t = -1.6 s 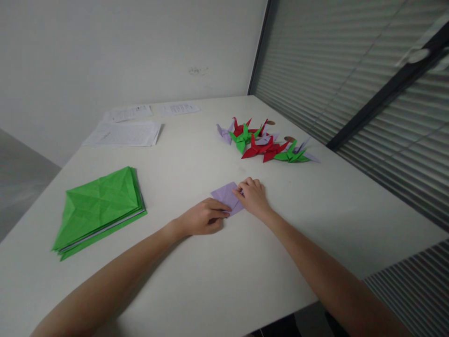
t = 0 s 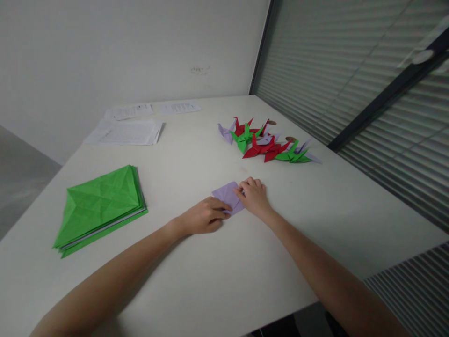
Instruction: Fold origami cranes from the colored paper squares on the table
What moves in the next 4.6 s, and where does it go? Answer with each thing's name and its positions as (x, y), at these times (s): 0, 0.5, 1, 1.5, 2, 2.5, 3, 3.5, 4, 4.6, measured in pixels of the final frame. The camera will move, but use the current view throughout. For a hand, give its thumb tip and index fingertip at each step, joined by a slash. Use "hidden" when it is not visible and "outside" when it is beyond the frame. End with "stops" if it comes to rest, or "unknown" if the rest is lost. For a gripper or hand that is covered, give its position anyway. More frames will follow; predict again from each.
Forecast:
left hand: (221, 219)/(232, 221) (223, 220)/(230, 222) (223, 220)/(234, 216) (230, 227)/(239, 210) (230, 226)/(239, 210) (233, 224)/(233, 207) (231, 225)/(230, 211) (230, 226)/(230, 211) (230, 225)/(230, 211) (227, 215)/(228, 201)
right hand: (235, 190)/(239, 192) (235, 190)/(239, 191) (234, 190)/(239, 192) (234, 190)/(240, 191) (238, 193)/(244, 187) (237, 196)/(230, 196) (237, 193)/(238, 186) (239, 192)/(237, 186) (236, 194)/(233, 186) (237, 196)/(223, 194)

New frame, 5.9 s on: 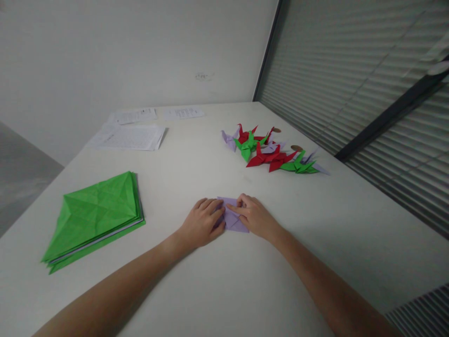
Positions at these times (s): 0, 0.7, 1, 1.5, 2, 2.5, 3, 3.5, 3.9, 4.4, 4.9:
right hand: (236, 212)/(224, 207) (235, 220)/(227, 213) (235, 216)/(226, 211) (235, 216)/(226, 213) (233, 218)/(226, 218) (234, 219)/(223, 212) (234, 219)/(222, 211) (235, 217)/(222, 210) (235, 216)/(222, 211) (233, 232)/(234, 221) (239, 230)/(246, 228)

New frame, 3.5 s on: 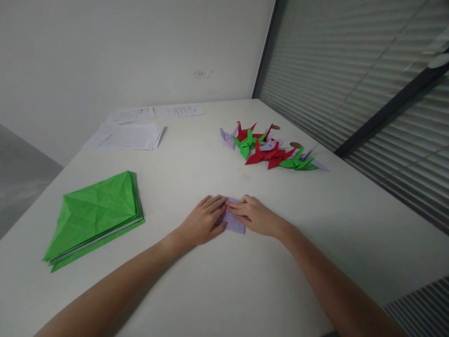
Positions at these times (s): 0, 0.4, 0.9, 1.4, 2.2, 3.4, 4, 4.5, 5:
partly folded lavender paper: (232, 214) (232, 214) (233, 212) (235, 212) (228, 209) (236, 213) (223, 201) (223, 199) (229, 200)
left hand: (226, 224)/(229, 211) (228, 220)/(229, 209) (228, 220)/(227, 211) (227, 220)/(229, 210) (233, 232)/(233, 210) (233, 232)/(234, 224) (225, 217)/(221, 211) (221, 213)/(220, 211) (226, 229)/(230, 219)
right hand: (235, 215)/(222, 208) (234, 213)/(222, 208) (232, 229)/(234, 219) (239, 227)/(245, 225) (235, 217)/(230, 218) (236, 202)/(236, 195) (234, 215)/(228, 212) (232, 210)/(229, 212) (240, 199)/(240, 202)

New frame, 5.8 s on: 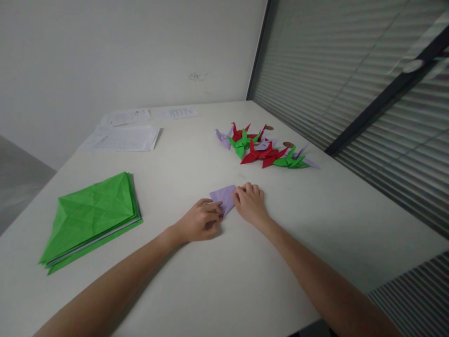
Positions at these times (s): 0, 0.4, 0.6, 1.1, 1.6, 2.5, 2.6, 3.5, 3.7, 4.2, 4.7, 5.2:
partly folded lavender paper: (224, 198) (225, 199) (224, 199) (225, 198) (224, 198) (225, 198) (225, 198) (225, 196) (226, 196) (225, 197) (232, 207) (233, 208)
left hand: (215, 225)/(221, 227) (213, 223)/(221, 225) (215, 221)/(229, 217) (216, 224)/(224, 225) (217, 220)/(230, 220) (218, 225)/(231, 217) (219, 226)/(230, 218) (224, 233)/(233, 212) (224, 233)/(234, 213) (224, 232)/(234, 214) (230, 229)/(229, 212) (228, 229)/(228, 213)
right hand: (234, 194)/(237, 194) (234, 193)/(237, 194) (234, 194)/(238, 194) (232, 194)/(235, 195) (232, 194)/(235, 195) (233, 194)/(236, 194) (233, 194)/(236, 194) (232, 199)/(237, 196) (233, 201)/(239, 196) (246, 197)/(231, 198) (237, 198)/(234, 195) (237, 200)/(236, 195)

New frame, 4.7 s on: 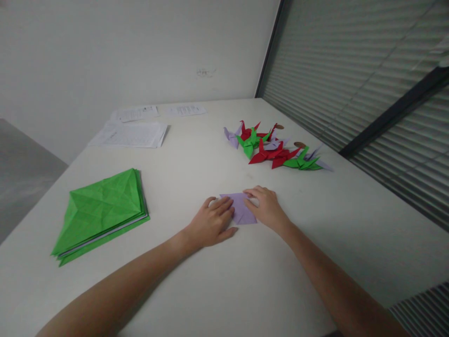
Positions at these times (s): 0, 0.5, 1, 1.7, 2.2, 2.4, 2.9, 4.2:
partly folded lavender paper: (239, 208) (240, 209) (239, 212) (237, 213) stops
left hand: (237, 230)/(236, 213) (235, 230)/(235, 214) (236, 228)/(234, 207) (234, 227)/(232, 206) (234, 227)/(232, 206) (234, 228)/(234, 207) (228, 215)/(229, 210) (230, 220)/(237, 214)
right hand: (245, 199)/(242, 196) (244, 201)/(243, 196) (243, 201)/(236, 201) (241, 208)/(229, 206) (243, 211)/(229, 208) (246, 213)/(228, 208) (236, 215)/(224, 211) (242, 229)/(239, 223)

